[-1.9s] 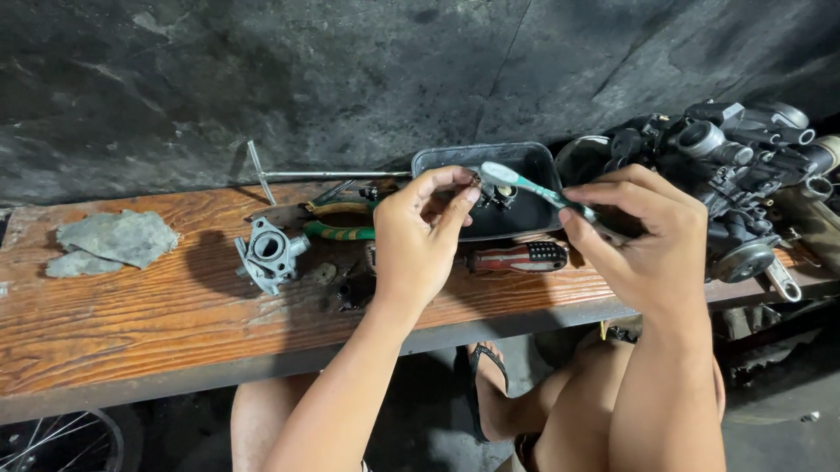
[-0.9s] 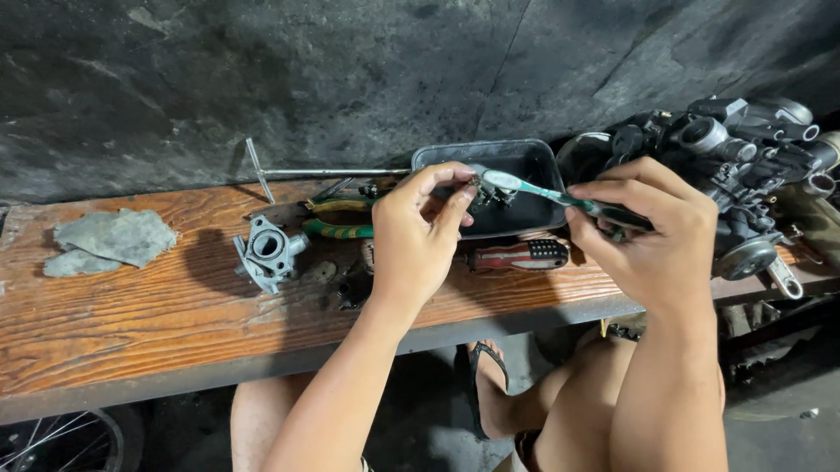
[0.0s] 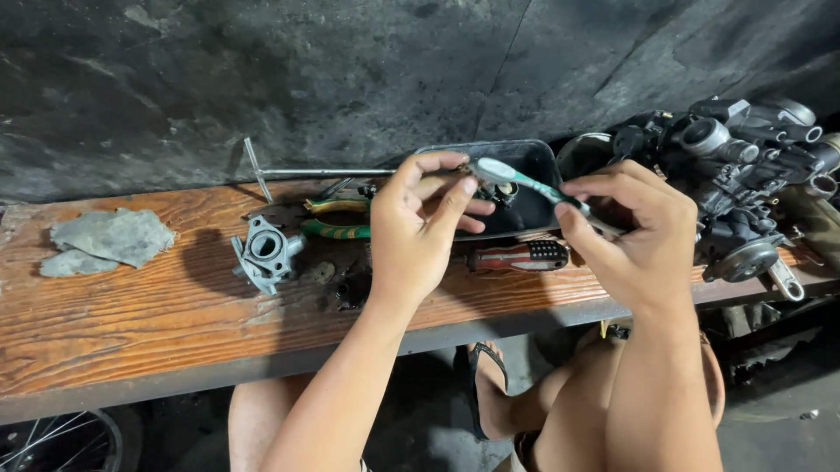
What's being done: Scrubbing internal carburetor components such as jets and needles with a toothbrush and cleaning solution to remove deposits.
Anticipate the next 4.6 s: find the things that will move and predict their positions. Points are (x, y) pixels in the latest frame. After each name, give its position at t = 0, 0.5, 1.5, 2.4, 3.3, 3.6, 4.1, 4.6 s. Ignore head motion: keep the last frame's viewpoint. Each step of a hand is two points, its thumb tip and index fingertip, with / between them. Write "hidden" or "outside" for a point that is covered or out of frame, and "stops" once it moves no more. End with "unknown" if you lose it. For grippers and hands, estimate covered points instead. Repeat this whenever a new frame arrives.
green and white toothbrush: (551, 195) (553, 190) (545, 195) (565, 183) (515, 190) (511, 195) (514, 197) (502, 216)
long brass jet tube: (466, 169) (468, 173) (473, 172) (478, 176) (433, 275) (427, 286) stops
left hand: (470, 182)/(467, 165) (470, 181)/(463, 181) (475, 184)/(475, 177) (478, 192)/(493, 178) (427, 275)/(427, 275) (410, 278)/(415, 286) (415, 270)/(396, 273) (395, 269)/(387, 277)
right hand: (567, 201)/(563, 189) (561, 196)/(566, 184) (556, 203)/(556, 190) (573, 189)/(577, 180) (523, 198)/(525, 189) (521, 202)/(523, 195) (525, 207)/(524, 194) (512, 222)/(510, 210)

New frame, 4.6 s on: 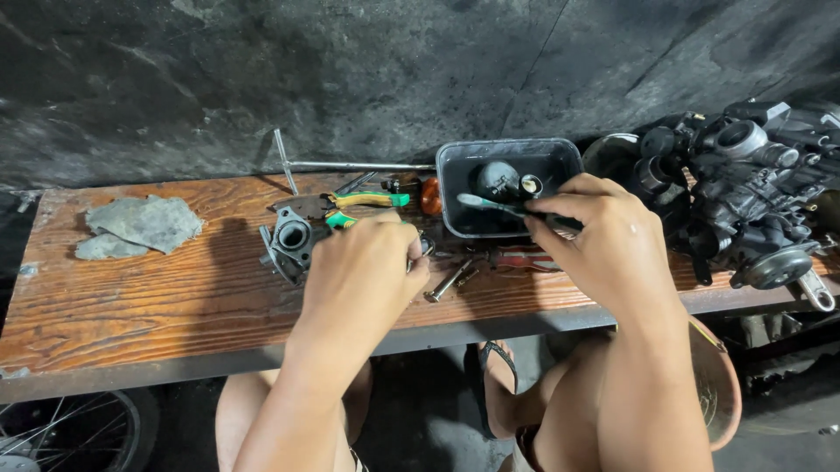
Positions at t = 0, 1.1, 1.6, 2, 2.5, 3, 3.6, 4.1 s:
green and white toothbrush: (525, 214) (572, 190) (563, 194) (567, 193) (552, 207) (571, 192) stops
small thin brass jet: (427, 252) (479, 184) (478, 180) (483, 182) (478, 182) (490, 181) (490, 181) (492, 190)
left hand: (416, 264)/(408, 271) (481, 190)/(458, 191) (476, 190)/(447, 197) (481, 191)/(450, 202) (481, 186)/(457, 200) (490, 190)/(470, 159) stops
right hand: (535, 220)/(533, 208) (587, 200)/(588, 188) (568, 198)/(570, 186) (572, 199)/(574, 187) (562, 214)/(564, 203) (578, 197)/(581, 185) stops

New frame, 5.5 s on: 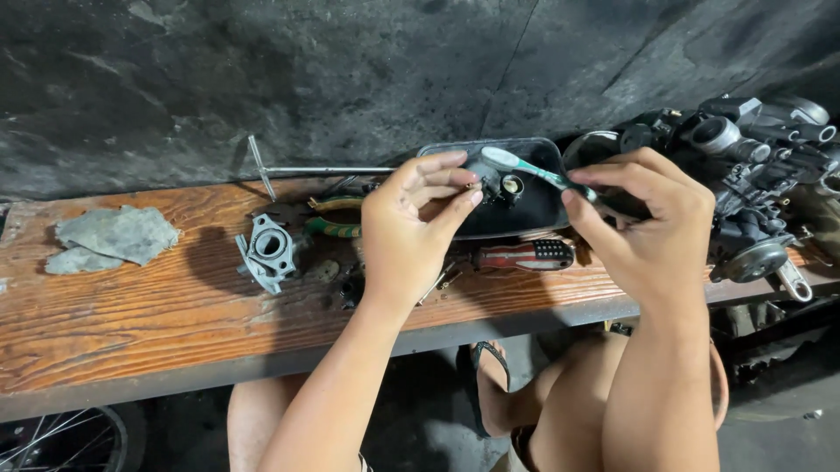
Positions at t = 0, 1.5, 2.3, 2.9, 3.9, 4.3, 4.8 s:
green and white toothbrush: (560, 181) (532, 198) (510, 200) (507, 204) stops
small thin brass jet: (475, 186) hidden hidden hidden (400, 244) stops
left hand: (475, 193)/(465, 160) (435, 258)/(425, 254) (389, 240)/(396, 219) (370, 220)/(383, 221) (359, 233)/(387, 219) (367, 227)/(384, 227) (368, 228)/(387, 231)
right hand: (569, 187)/(573, 175) (543, 204)/(543, 195) (523, 206)/(523, 196) (516, 211)/(516, 200) stops

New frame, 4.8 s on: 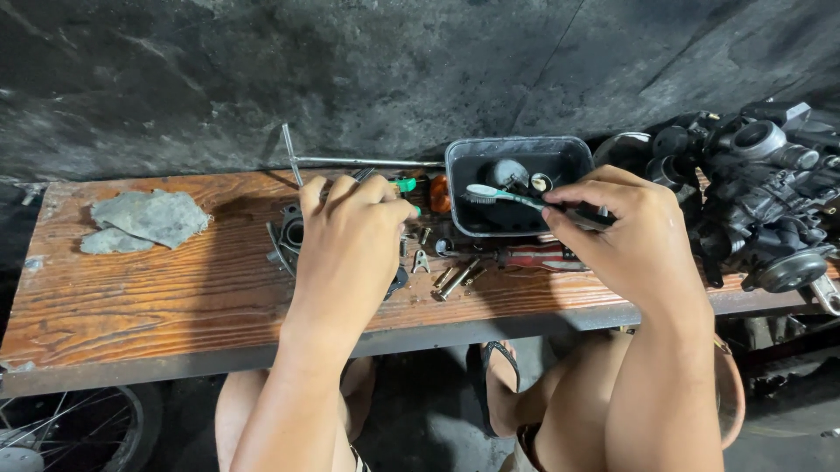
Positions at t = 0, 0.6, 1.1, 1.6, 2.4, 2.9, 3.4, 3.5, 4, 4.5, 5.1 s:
green and white toothbrush: (539, 205) (537, 206) (537, 207) (532, 207) (583, 188) (582, 196) (579, 206) (582, 205) (583, 207) (581, 203) (575, 199)
tiny metal needle valve: (403, 245) hidden hidden hidden (500, 184) (499, 182) (495, 185) (495, 185) (495, 182) (492, 182) (475, 194)
left hand: (395, 219)/(412, 223) (392, 239)/(403, 246) (378, 251)/(391, 256) (418, 219)/(418, 219) (498, 189)/(496, 182) (493, 187)/(461, 181) (492, 189)/(460, 177) (492, 191)/(460, 178) (488, 187)/(456, 179) (487, 184)/(466, 196) (467, 198)/(448, 201)
right hand: (547, 211)/(547, 199) (545, 213)/(545, 201) (547, 215)/(544, 200) (543, 211)/(543, 204) (594, 194)/(598, 183) (585, 200)/(592, 189) (581, 211)/(589, 197) (589, 208)/(594, 198) (588, 211)/(594, 199) (583, 208)/(590, 197) (584, 205)/(586, 193)

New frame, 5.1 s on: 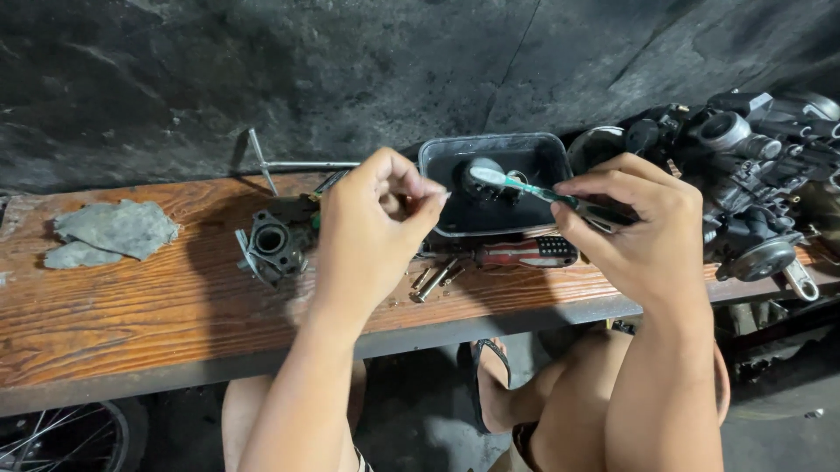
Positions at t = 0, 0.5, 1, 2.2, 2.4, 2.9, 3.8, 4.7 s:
green and white toothbrush: (547, 195) (521, 191) (509, 211) (561, 181) (552, 189) (551, 187) (541, 195) (580, 164)
orange carburetor float: hidden hidden (416, 195) (468, 169) (481, 183) (495, 184) (483, 177) (471, 169)
left hand: (440, 198)/(419, 201) (363, 248)/(375, 243) (417, 231)/(401, 212) (475, 189)/(472, 151) (487, 192)/(483, 166) (493, 195)/(488, 152) (485, 204)/(493, 152) (464, 168)/(478, 169)
right hand: (557, 201)/(559, 189) (528, 197)/(530, 184) (518, 216)/(518, 206) (568, 186)/(570, 178) (562, 194)/(565, 186) (564, 196)/(562, 187) (556, 203)/(549, 187) (591, 170)/(595, 156)

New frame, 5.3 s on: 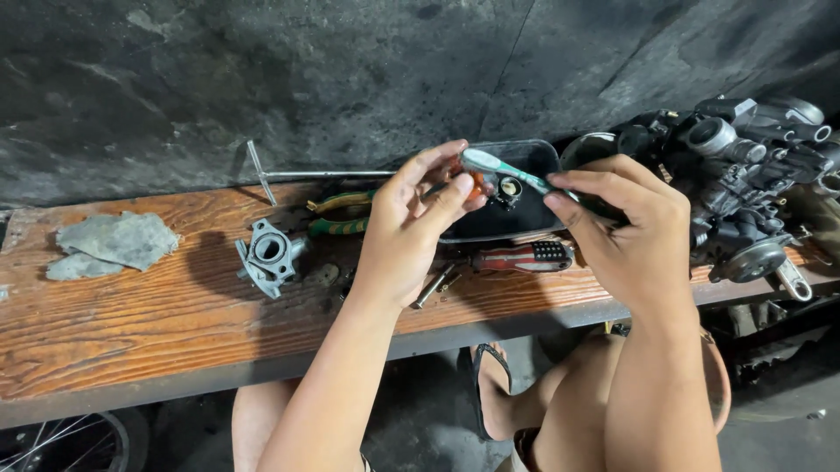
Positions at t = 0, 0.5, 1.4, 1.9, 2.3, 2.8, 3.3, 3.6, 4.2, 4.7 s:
left hand: (466, 182)/(468, 146) (471, 189)/(463, 158) (461, 181)/(457, 170) (457, 178)/(454, 177) (453, 174)/(454, 162) (458, 175)/(469, 156) (489, 203)/(446, 137) (486, 202)/(447, 139) (491, 202)/(463, 148) (489, 199)/(462, 133)
right hand: (551, 191)/(553, 179) (551, 190)/(552, 179) (549, 189)/(552, 178) (548, 190)/(553, 179) (563, 183)/(564, 175) (553, 189)/(556, 181) (555, 201)/(558, 193) (544, 206)/(548, 197) (541, 189)/(544, 178) (544, 189)/(547, 178)

